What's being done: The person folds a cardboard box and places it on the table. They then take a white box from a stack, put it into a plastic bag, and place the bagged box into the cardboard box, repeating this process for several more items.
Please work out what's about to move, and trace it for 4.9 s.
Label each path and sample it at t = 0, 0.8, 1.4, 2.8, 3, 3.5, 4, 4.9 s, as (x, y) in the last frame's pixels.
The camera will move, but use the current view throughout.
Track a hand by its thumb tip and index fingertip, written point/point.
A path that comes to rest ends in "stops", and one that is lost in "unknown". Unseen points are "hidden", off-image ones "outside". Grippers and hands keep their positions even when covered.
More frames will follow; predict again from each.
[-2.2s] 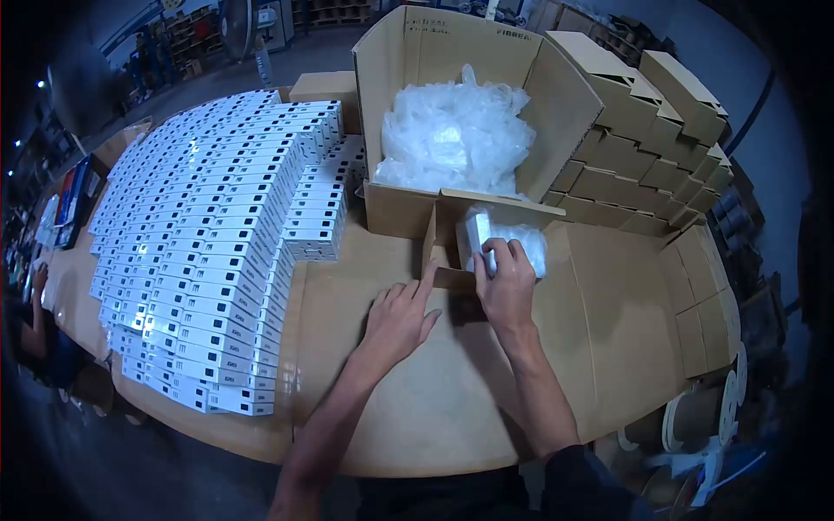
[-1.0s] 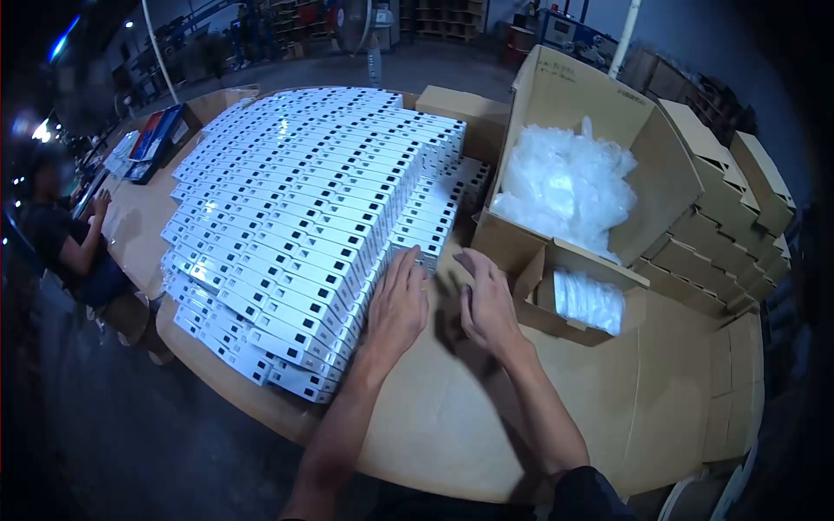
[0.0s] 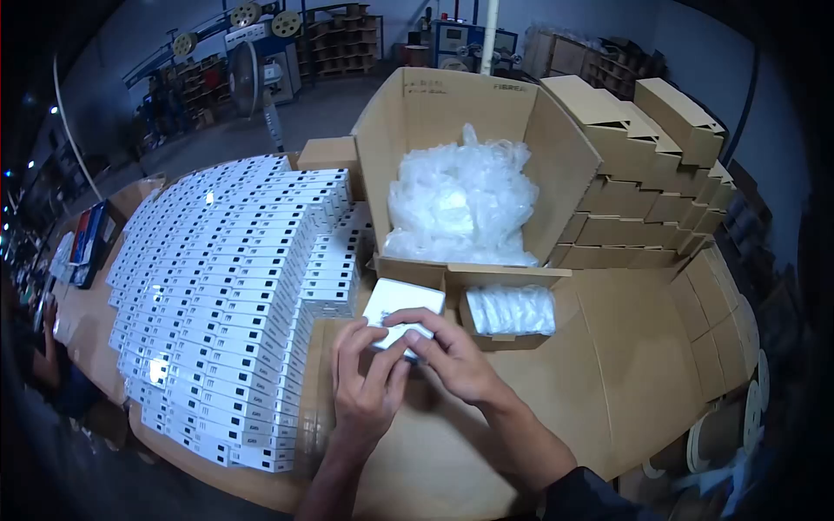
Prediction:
small white box with logo: (403, 317) (535, 185) (521, 320) (500, 400) (500, 398) (516, 400) (513, 386) (505, 410)
clear plastic bag: hidden (466, 132) (486, 368) (456, 434) (461, 439) (458, 440) (448, 437) (456, 439)
left hand: (394, 359)/(399, 342) (458, 144)/(447, 144) (458, 379)/(442, 376) (413, 423)/(426, 427) (434, 427)/(445, 421) (460, 450)/(440, 418) (460, 452)/(436, 420) (465, 453)/(449, 426)
right hand: (409, 333)/(389, 322) (523, 201)/(519, 187) (514, 363)/(514, 364) (486, 433)/(485, 435) (483, 438)/(486, 429) (481, 445)/(497, 424) (485, 432)/(495, 422) (529, 428)/(517, 428)

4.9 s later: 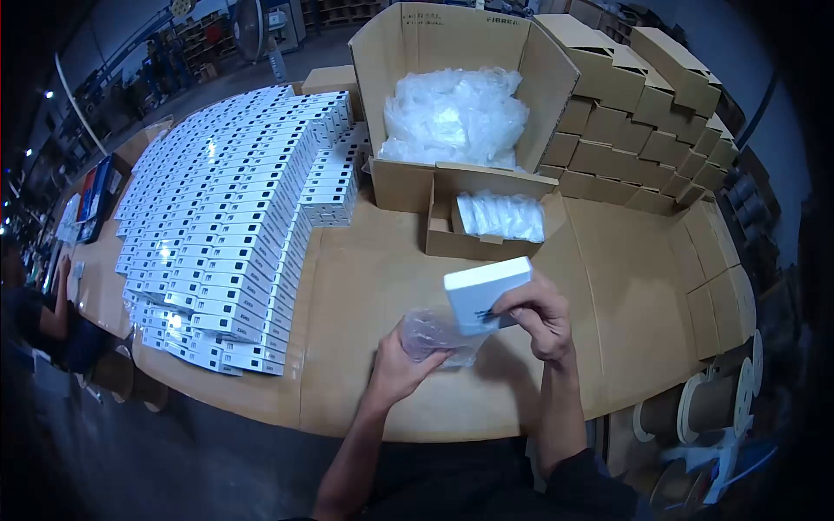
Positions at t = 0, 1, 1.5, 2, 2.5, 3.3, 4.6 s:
small white box with logo: (487, 297) (423, 309) (427, 325) (439, 334) (438, 333) (437, 325) (457, 208)
clear plastic bag: (440, 336) (426, 338) (426, 322) (438, 330) (437, 327) (436, 328) (457, 205)
left hand: (450, 351)/(435, 323) (389, 320)/(406, 307) (383, 324)/(388, 292) (417, 323)/(427, 314) (400, 314)/(418, 315) (426, 334)/(432, 317) (424, 274)/(430, 227)
right hand: (511, 313)/(497, 308) (459, 320)/(460, 311) (462, 320)/(460, 314) (471, 317)/(480, 314) (451, 347)/(445, 322) (464, 342)/(458, 322) (458, 223)/(462, 222)

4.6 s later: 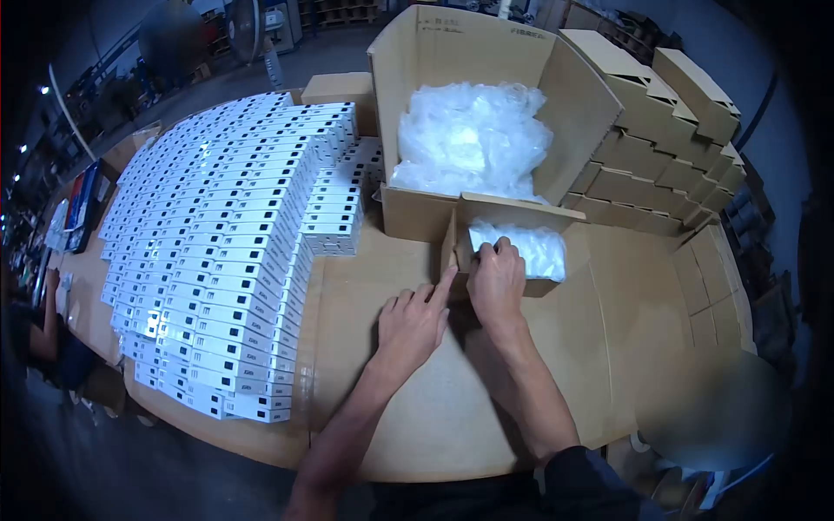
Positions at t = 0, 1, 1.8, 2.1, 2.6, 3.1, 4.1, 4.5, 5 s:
small white box with logo: (330, 236) (326, 233) (472, 216) (547, 113) (530, 77) (530, 108) (516, 368) (517, 346) (525, 361)
clear plastic bag: hidden hidden hidden hidden (467, 71) (501, 132) (480, 390) (483, 399) (485, 393)
left hand: (442, 315)/(450, 267) (334, 275)/(328, 239) (441, 261)/(453, 232) (473, 107)/(467, 98) (456, 52)/(452, 52) (465, 93)/(459, 99) (465, 382)/(458, 373) (451, 388)/(461, 378) (446, 386)/(439, 371)
right hand: (478, 259)/(482, 257) (373, 254)/(356, 216) (486, 221)/(469, 223) (540, 125)/(529, 112) (507, 79)/(518, 69) (534, 118)/(538, 147) (500, 436)/(501, 377) (530, 371)/(519, 366) (507, 393)/(514, 380)

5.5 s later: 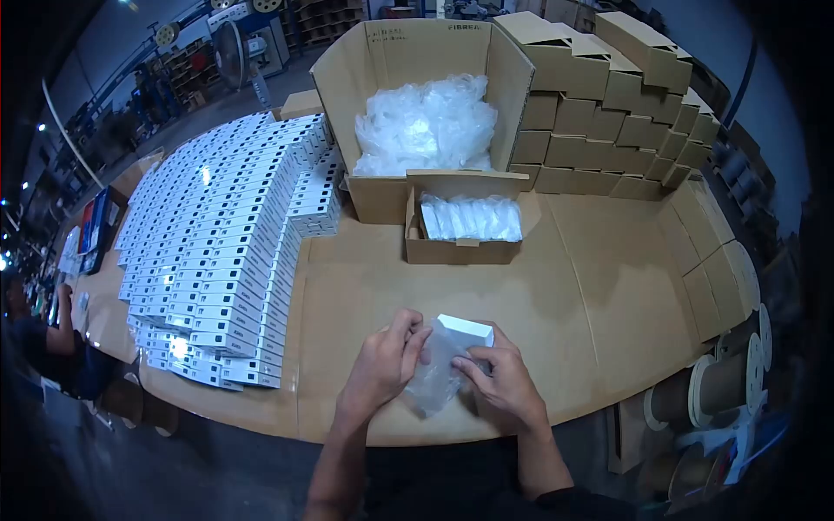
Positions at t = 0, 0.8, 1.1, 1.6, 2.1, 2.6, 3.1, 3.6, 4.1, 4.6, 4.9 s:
small white box with logo: (464, 341) (504, 318) (484, 294) (438, 319) (434, 302) (448, 303) (436, 321) (403, 323) (416, 334) (439, 330) (440, 328)
clear plastic bag: (437, 370) (430, 348) (440, 360) (443, 361) (429, 356) (429, 357) (434, 362) (411, 360) (415, 344) (437, 330) (436, 331)
left hand: (426, 332)/(418, 327) (434, 368)/(419, 348) (440, 376)/(422, 351) (440, 374)/(416, 345) (434, 372)/(416, 338) (432, 373)/(418, 342) (435, 377)/(424, 348) (376, 341)/(392, 325) (374, 339)/(389, 308) (386, 325)/(407, 311) (385, 314)/(408, 299)
right hand: (456, 364)/(459, 357) (497, 339)/(502, 318) (501, 306)/(532, 272) (468, 320)/(447, 315) (459, 293)/(471, 279) (471, 288)/(486, 280) (449, 294)/(461, 283) (439, 320)/(441, 300) (452, 330)/(452, 324) (479, 329)/(474, 326) (449, 334)/(455, 308)

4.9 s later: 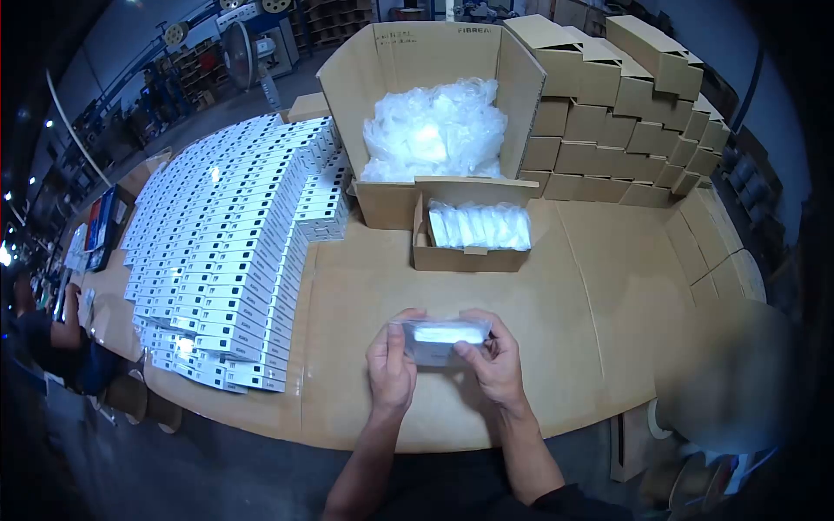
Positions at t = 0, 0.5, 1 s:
small white box with logo: (446, 339) (434, 357) (427, 364)
clear plastic bag: (442, 341) (431, 353) (420, 360)
left hand: (390, 324)/(414, 308) (401, 342)/(414, 343) (387, 343)/(404, 337)
right hand: (454, 345)/(461, 318) (471, 344)/(465, 339) (441, 375)/(441, 354)

